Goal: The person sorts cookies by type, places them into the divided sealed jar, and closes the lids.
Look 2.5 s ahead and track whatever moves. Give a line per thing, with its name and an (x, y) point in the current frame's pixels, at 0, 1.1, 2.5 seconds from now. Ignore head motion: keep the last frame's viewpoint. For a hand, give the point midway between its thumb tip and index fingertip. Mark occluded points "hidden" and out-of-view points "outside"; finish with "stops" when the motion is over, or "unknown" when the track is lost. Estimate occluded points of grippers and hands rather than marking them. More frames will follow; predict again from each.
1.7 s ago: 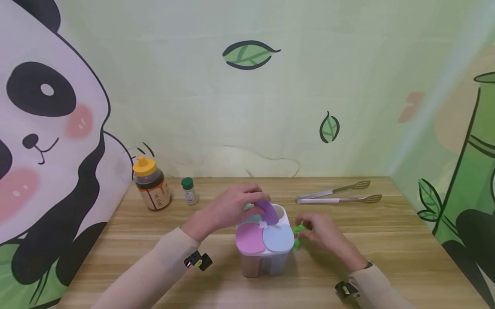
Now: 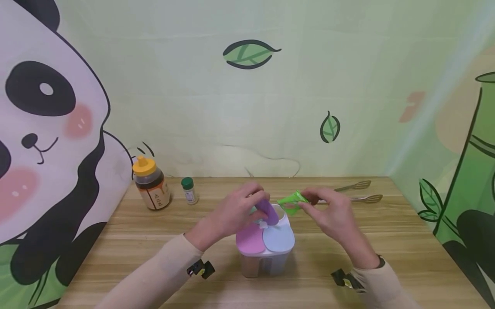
right hand: (294, 197) (271, 211) (282, 205)

